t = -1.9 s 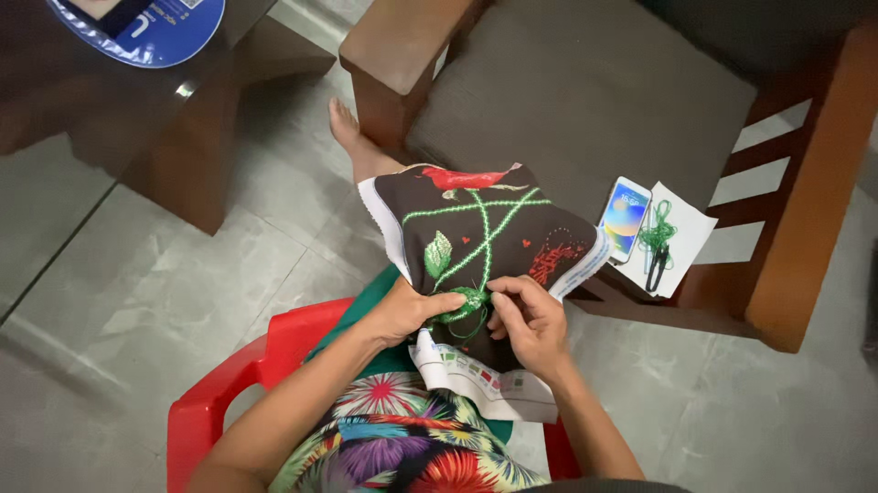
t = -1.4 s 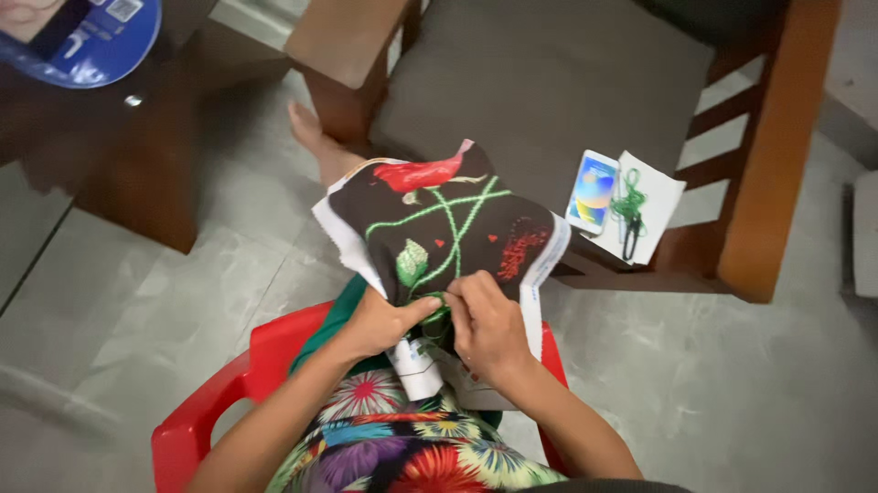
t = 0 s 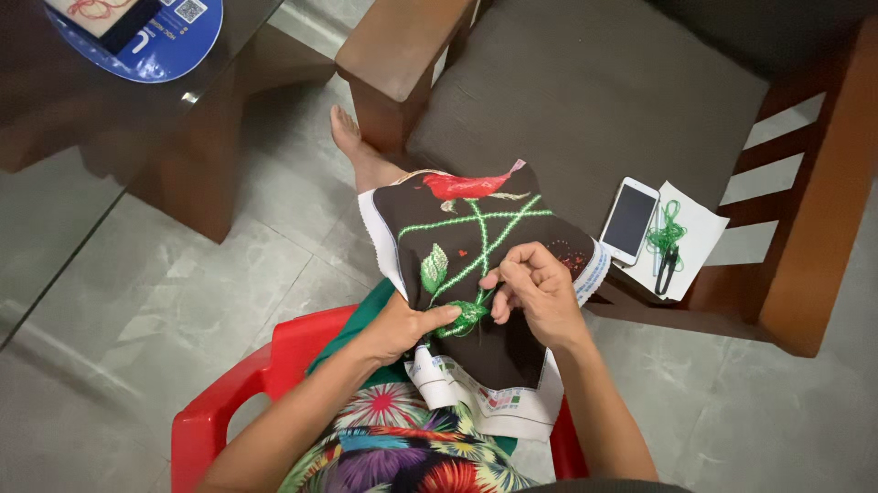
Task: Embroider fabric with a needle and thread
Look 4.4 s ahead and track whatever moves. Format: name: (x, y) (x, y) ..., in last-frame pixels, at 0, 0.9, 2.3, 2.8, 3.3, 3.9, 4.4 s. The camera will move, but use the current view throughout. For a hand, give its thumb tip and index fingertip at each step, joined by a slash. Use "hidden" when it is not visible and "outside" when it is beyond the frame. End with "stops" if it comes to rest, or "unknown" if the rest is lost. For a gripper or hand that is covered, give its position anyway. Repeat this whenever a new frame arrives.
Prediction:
needle with green thread: (487, 289) (556, 241) (593, 249) (492, 318) (487, 317) stops
left hand: (460, 311)/(458, 270) (463, 309)/(464, 269) (475, 307)/(461, 261) (481, 319)/(465, 276) (473, 316)/(461, 272) stops
right hand: (505, 264)/(505, 268) (588, 194)/(584, 201) (607, 245)/(607, 239) (506, 331)/(499, 321) (501, 326)/(492, 316) stops

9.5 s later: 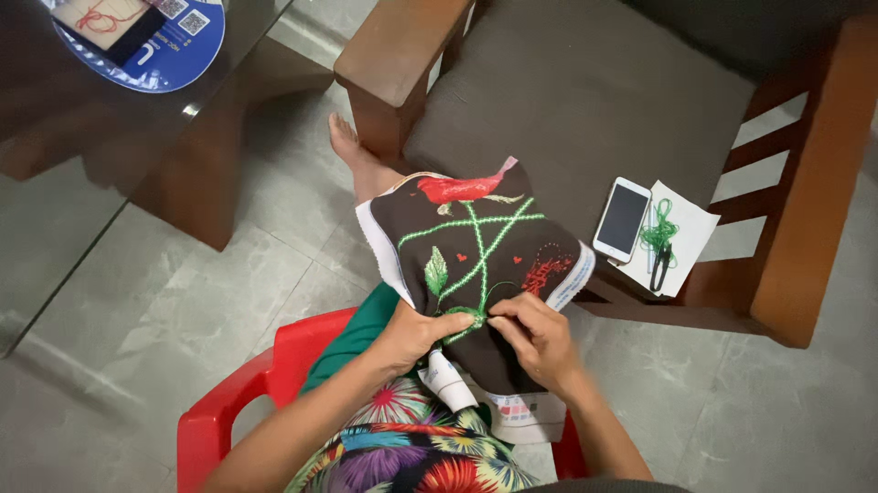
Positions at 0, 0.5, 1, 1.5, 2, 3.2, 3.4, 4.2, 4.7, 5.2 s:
needle with green thread: (486, 316) (490, 315) (486, 315) (485, 319) (488, 314) (460, 423) (466, 440) (527, 383) (467, 434) (429, 437)
left hand: (475, 317)/(466, 272) (470, 316)/(463, 273) (472, 318)/(464, 273) (476, 324)/(468, 276) (475, 321)/(469, 275) (470, 312)/(461, 271) (469, 312)/(460, 273) (469, 318)/(458, 274) (464, 329)/(460, 292) (480, 327)/(461, 271)
right hand: (494, 319)/(488, 311) (501, 317)/(494, 317) (497, 320)/(490, 317) (494, 317)/(491, 310) (495, 315)/(489, 314) (466, 478)/(451, 468) outside (538, 416)/(527, 423) (469, 468)/outside (433, 467)/(428, 472)

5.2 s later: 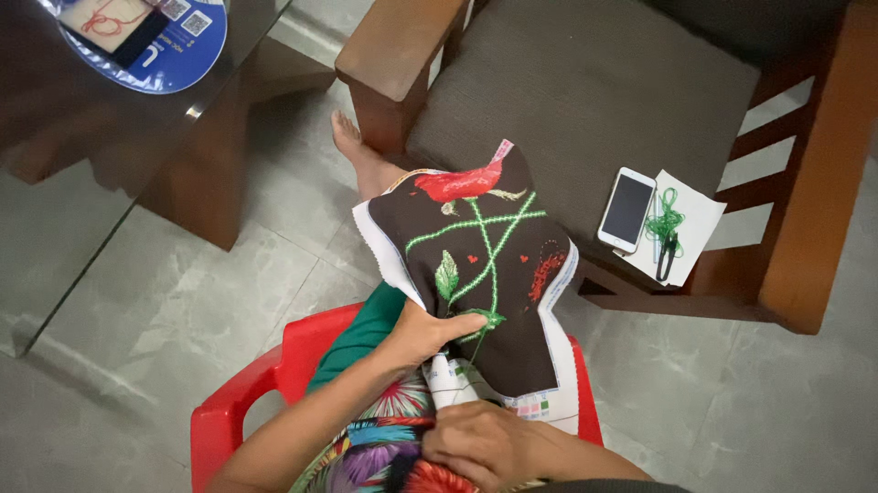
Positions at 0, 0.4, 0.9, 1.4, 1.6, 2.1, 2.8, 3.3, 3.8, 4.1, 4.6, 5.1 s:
needle with green thread: (434, 426) (473, 376) (504, 331) (466, 418) (494, 334) (487, 319) stops
right hand: (439, 455)/(433, 460) (487, 381)/(474, 388) (517, 339)/(506, 343) (495, 434)/(469, 442) (506, 343)/(500, 337) (504, 330)/(492, 320) stops

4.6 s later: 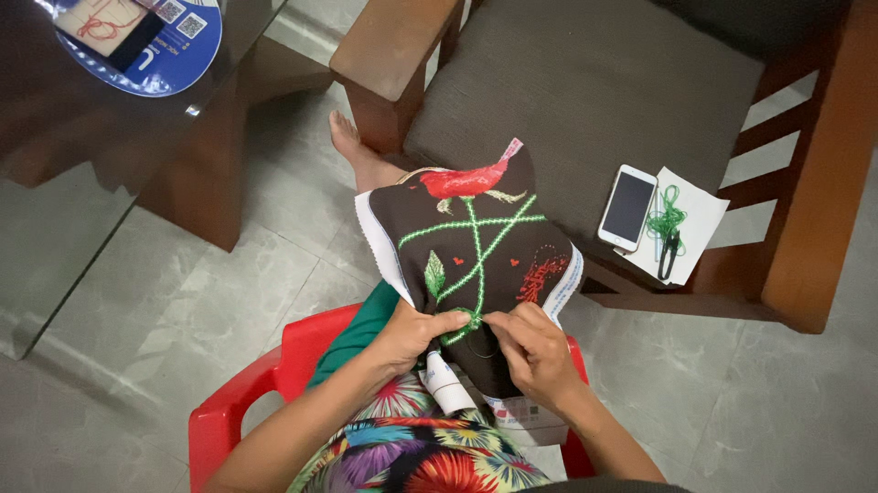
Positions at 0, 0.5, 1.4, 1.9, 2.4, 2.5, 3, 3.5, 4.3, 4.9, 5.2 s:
needle with green thread: (480, 318) (480, 318) (480, 318) (481, 317) (474, 314) (472, 311) (470, 310) (470, 310) (462, 302) (468, 305) (468, 306)
left hand: (469, 316)/(461, 277) (470, 314)/(463, 275) (470, 314)/(458, 271) (474, 318)/(467, 281) (464, 314)/(454, 266) (457, 312)/(449, 268) (459, 311)/(453, 269) (458, 309)/(451, 267) (457, 310)/(447, 260) (454, 309)/(450, 256) (455, 311)/(454, 256)
right hand: (499, 328)/(484, 321) (502, 329)/(486, 320) (500, 330)/(484, 320) (499, 328)/(486, 320) (491, 319)/(480, 317) (492, 314)/(481, 315) (484, 310)/(472, 312) (487, 315)/(474, 308) (475, 293)/(473, 303) (478, 301)/(481, 312) (477, 300)/(475, 313)

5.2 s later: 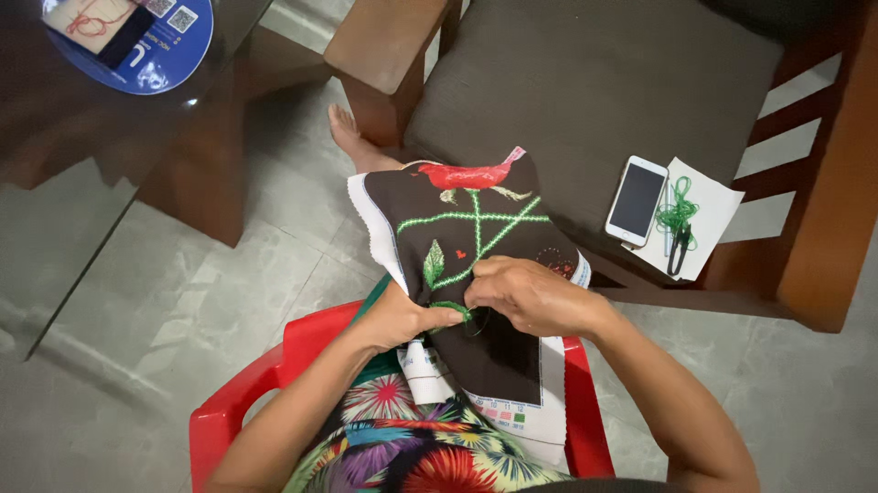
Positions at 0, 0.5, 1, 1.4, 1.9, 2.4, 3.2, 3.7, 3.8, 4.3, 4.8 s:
needle with green thread: (468, 307) (471, 315) (465, 347) (455, 339) (455, 337) (456, 330) (456, 332) (456, 334) (457, 334) (461, 335) (463, 331)
left hand: (455, 311)/(454, 255) (460, 322)/(464, 260) (448, 355)/(460, 291) (434, 338)/(447, 286) (445, 342)/(454, 277) (439, 331)/(448, 271) (443, 336)/(450, 278) (446, 337)/(455, 287) (452, 334)/(461, 285) (447, 334)/(459, 290) (448, 339)/(458, 295)
right hand: (478, 300)/(476, 313) (478, 306)/(486, 318) (471, 337)/(477, 357) (459, 329)/(464, 343) (463, 330)/(469, 344) (460, 322)/(465, 334) (462, 322)/(467, 338) (475, 323)/(459, 340) (469, 324)/(455, 340) (468, 328)/(468, 342) (468, 326)/(476, 337)

